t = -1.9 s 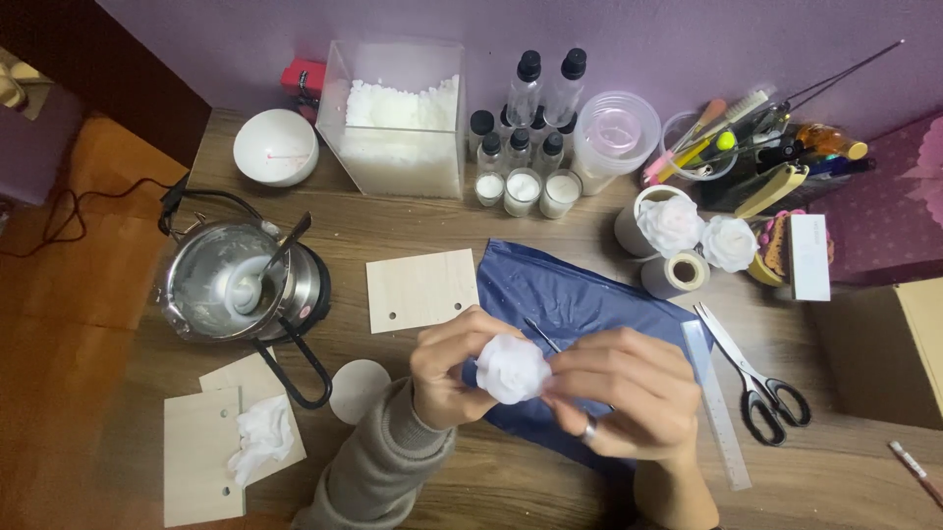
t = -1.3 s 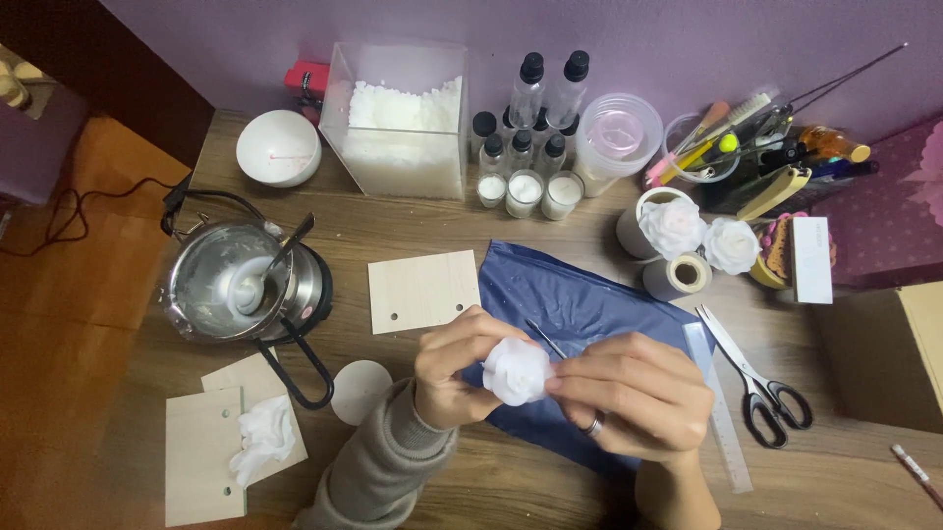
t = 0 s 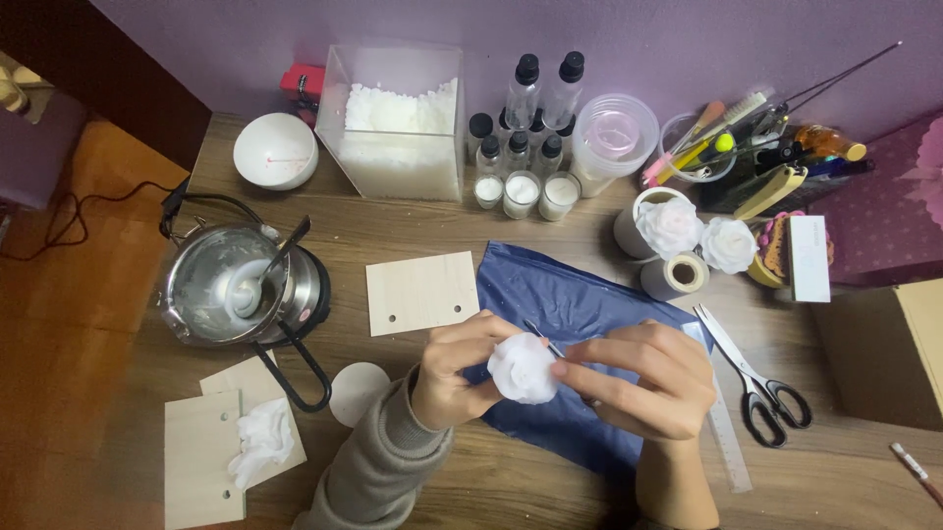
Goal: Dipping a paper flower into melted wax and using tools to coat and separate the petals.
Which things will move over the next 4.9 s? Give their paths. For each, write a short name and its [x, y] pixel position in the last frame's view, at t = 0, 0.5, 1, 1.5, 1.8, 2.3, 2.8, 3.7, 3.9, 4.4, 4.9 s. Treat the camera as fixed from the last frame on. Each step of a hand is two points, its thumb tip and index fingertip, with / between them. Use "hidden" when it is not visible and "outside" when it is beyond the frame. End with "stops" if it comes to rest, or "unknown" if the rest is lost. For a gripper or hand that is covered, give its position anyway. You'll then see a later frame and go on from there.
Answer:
white paper flower: [523, 368] [520, 370] [520, 365] [520, 335] [521, 340] [522, 350] [507, 372] [511, 372] [507, 360] [506, 352] [504, 345]
left hand: [529, 380]/[533, 362] [527, 378]/[529, 364] [533, 381]/[540, 349] [525, 362]/[520, 348] [528, 364]/[517, 347] [516, 367]/[513, 351] [485, 405]/[522, 349] [516, 374]/[525, 349] [517, 355]/[522, 333] [519, 347]/[520, 332] [521, 345]/[522, 334]
right hand: [588, 366]/[554, 367] [578, 363]/[556, 369] [572, 364]/[550, 367] [550, 366]/[554, 355] [558, 372]/[554, 355] [555, 373]/[560, 359] [541, 388]/[538, 363] [531, 365]/[529, 347] [528, 358]/[526, 332] [521, 353]/[520, 314] [514, 361]/[505, 314]

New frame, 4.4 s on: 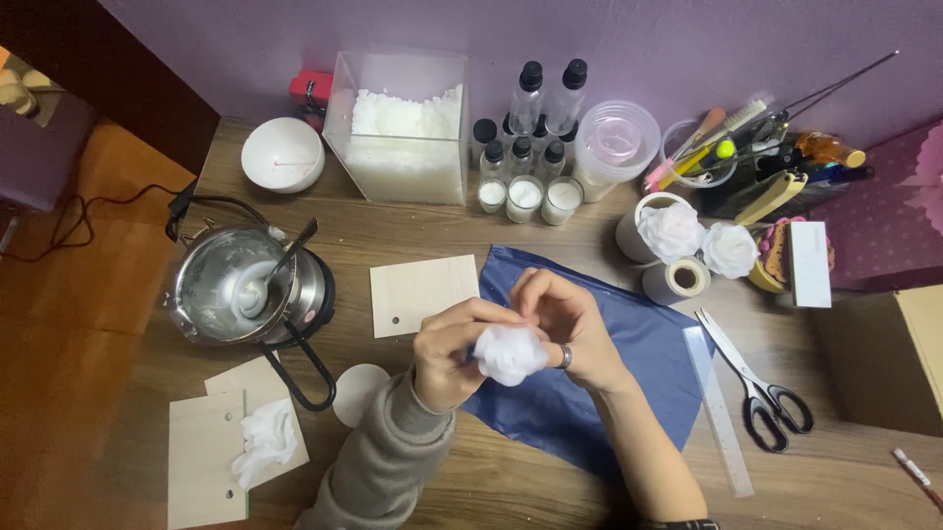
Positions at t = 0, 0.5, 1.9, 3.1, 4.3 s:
white paper flower: [510, 353] [508, 347] [500, 346] [498, 337] [457, 278]
left hand: [523, 349]/[525, 334] [525, 347]/[526, 335] [524, 340]/[508, 325] [509, 338]/[488, 329] [427, 307]/[441, 286]
right hand: [525, 354]/[524, 316] [518, 363]/[509, 316] [521, 342]/[525, 348] [511, 359]/[518, 318] [463, 311]/[480, 280]

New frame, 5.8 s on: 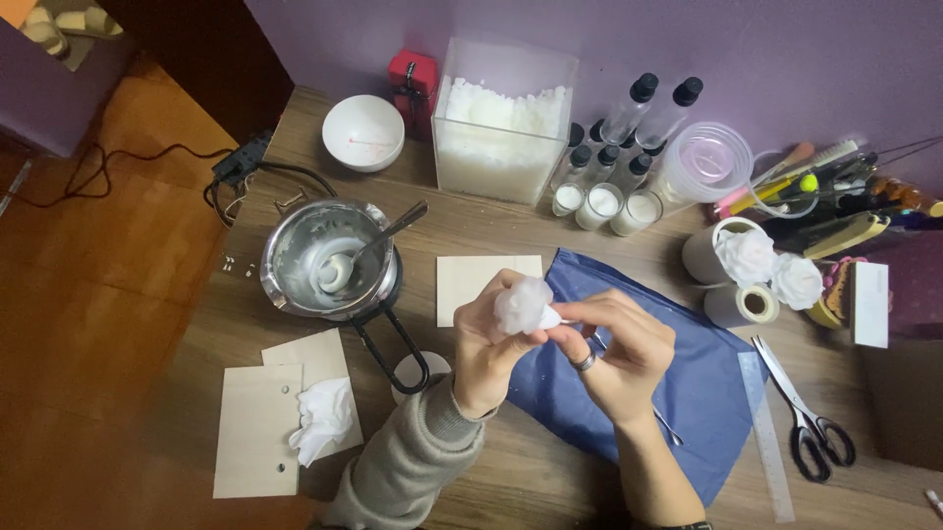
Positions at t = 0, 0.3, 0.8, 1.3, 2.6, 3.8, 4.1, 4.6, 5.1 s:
white paper flower: [525, 308] [525, 317] [528, 319] [533, 325] [497, 292] [555, 349] [509, 270] [487, 280] [498, 276]
metal spoon: [373, 243] [373, 243] [373, 243] [373, 243] [373, 243] [373, 243] [355, 247] [321, 246] [321, 250]
left hand: [550, 326]/[543, 309] [548, 341]/[541, 329] [550, 356]/[549, 339] [543, 353]/[549, 339] [514, 315]/[519, 311] [535, 359]/[539, 327] [504, 292]/[532, 310] [480, 300]/[516, 339] [495, 296]/[519, 332]
right hand: [543, 326]/[555, 313] [545, 333]/[551, 322] [544, 344]/[540, 351] [551, 346]/[546, 377] [524, 332]/[513, 347] [522, 265]/[523, 269] [418, 215]/[404, 205] [391, 253]/[378, 245] [383, 250]/[376, 247]

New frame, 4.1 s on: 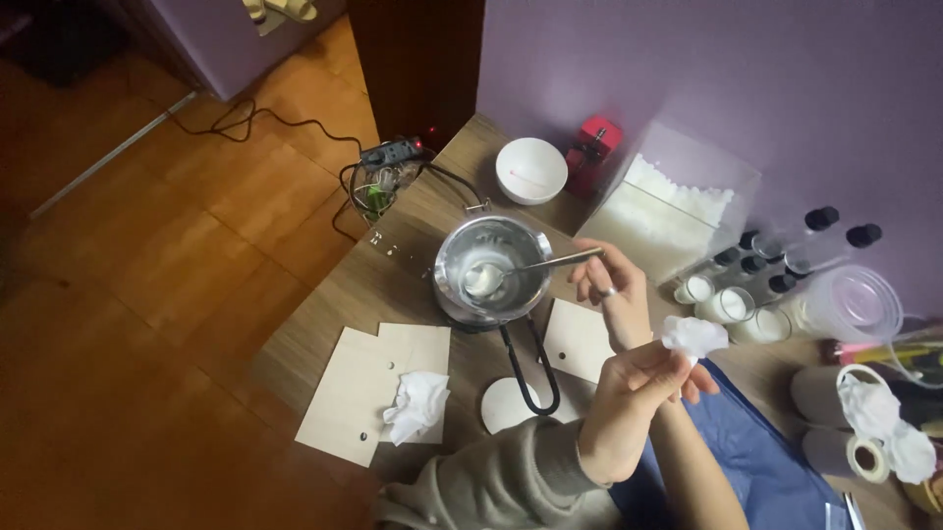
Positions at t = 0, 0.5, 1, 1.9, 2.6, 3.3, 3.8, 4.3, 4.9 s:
white paper flower: [693, 337] [677, 338] [681, 339] [675, 335] [684, 345] [692, 356] [696, 364] stops
metal spoon: [533, 266] [533, 255] [531, 258] [530, 267] [565, 281] [543, 283] [547, 280] [540, 258] [532, 278]
left hand: [686, 355]/[701, 381] [670, 355]/[688, 402] [676, 356]/[687, 397] [666, 351]/[681, 398] [676, 360]/[685, 405] [681, 376]/[693, 417] [685, 382]/[703, 408] [687, 385]/[712, 402] [688, 384]/[705, 417]
right hand: [592, 259]/[574, 246] [579, 284]/[561, 272] [575, 279]/[555, 274] [572, 282]/[550, 276] [592, 275]/[579, 283] [560, 284]/[565, 283] [551, 283]/[552, 281] [556, 267]/[564, 261] [548, 269]/[555, 266]

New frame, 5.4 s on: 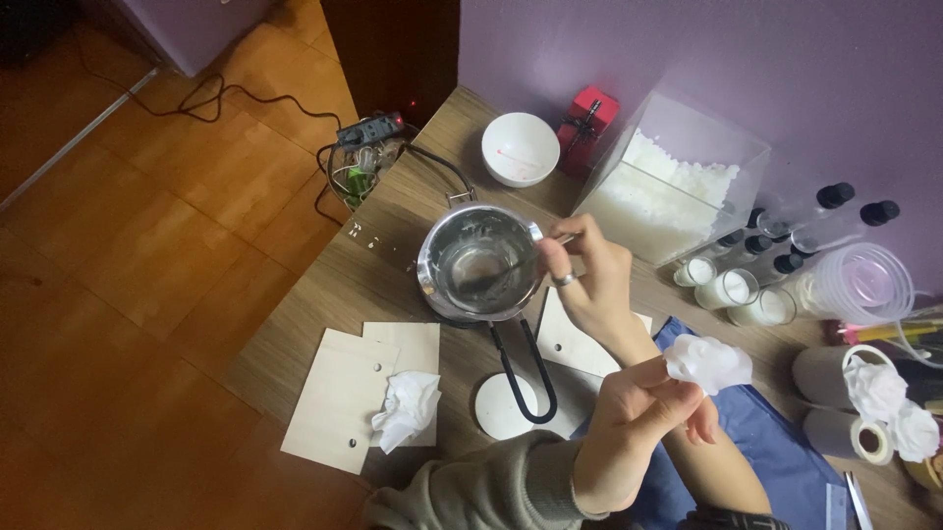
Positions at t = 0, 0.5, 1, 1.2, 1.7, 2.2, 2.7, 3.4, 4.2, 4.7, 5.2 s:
white paper flower: [707, 362] [684, 356] [584, 380] [581, 392] [577, 414] stops
metal spoon: [519, 266] [532, 259] [538, 245] [536, 248] [534, 254] [542, 269] [537, 284] [545, 310] [559, 276] [548, 274] [550, 274]
steel melting pot with black handle: [479, 262] [479, 262] [479, 262] [477, 263] [481, 269] [483, 272] [484, 274] [488, 278] [491, 275] stops
left hand: [693, 386]/[722, 387] [673, 382]/[704, 408] [587, 394]/[569, 367] [587, 409]/[569, 376] [581, 428]/[565, 393] [579, 429]/[566, 396] [579, 430]/[567, 395] [576, 420]/[564, 394] stops
right hand: [547, 241]/[552, 245] [576, 220]/[575, 230] [580, 221]/[567, 218] [580, 224]/[566, 225] [575, 238]/[557, 241] [577, 254]/[561, 258] [575, 273]/[559, 276] [579, 311]/[565, 314] [600, 256]/[586, 268] stops

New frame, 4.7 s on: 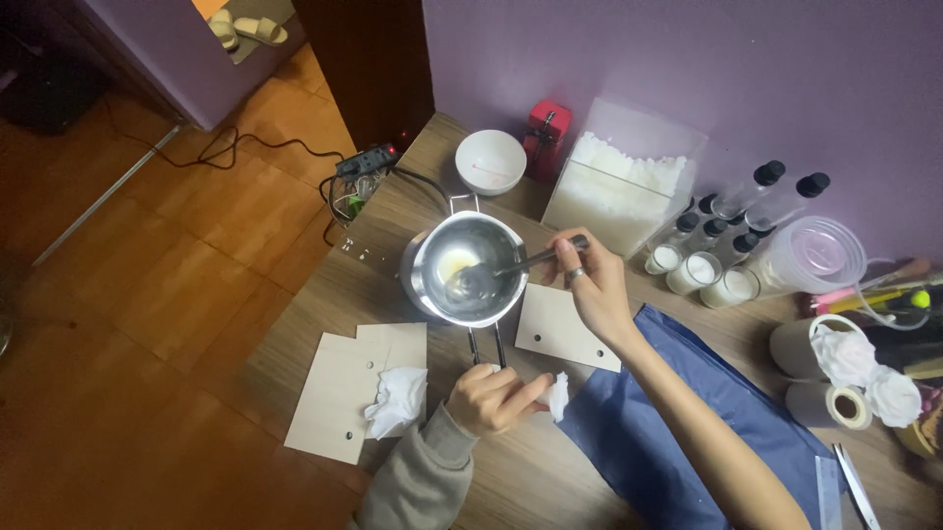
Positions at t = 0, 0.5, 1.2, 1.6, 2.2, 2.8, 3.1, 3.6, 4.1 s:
white paper flower: [557, 396] [562, 396] [563, 395] [563, 396] [564, 395] [561, 395] [549, 390] [527, 378] [530, 370]
metal spoon: [520, 265] [526, 268] [528, 270] [531, 270] [530, 272] [534, 265] [535, 259] [516, 254] [514, 247]
left hand: [555, 397]/[547, 373] [557, 401]/[549, 374] [561, 399]/[553, 371] [559, 400]/[552, 374] [561, 402]/[554, 376] [558, 398]/[549, 373] [545, 402]/[541, 373] [515, 382]/[517, 365] [522, 378]/[519, 359]
right hand: [561, 239]/[549, 253] [568, 241]/[557, 256] [575, 257]/[560, 260] [575, 253]/[560, 262] [575, 250]/[561, 261] [588, 243]/[573, 253] [590, 239]/[572, 244] [572, 231]/[551, 234] [569, 227]/[546, 230]

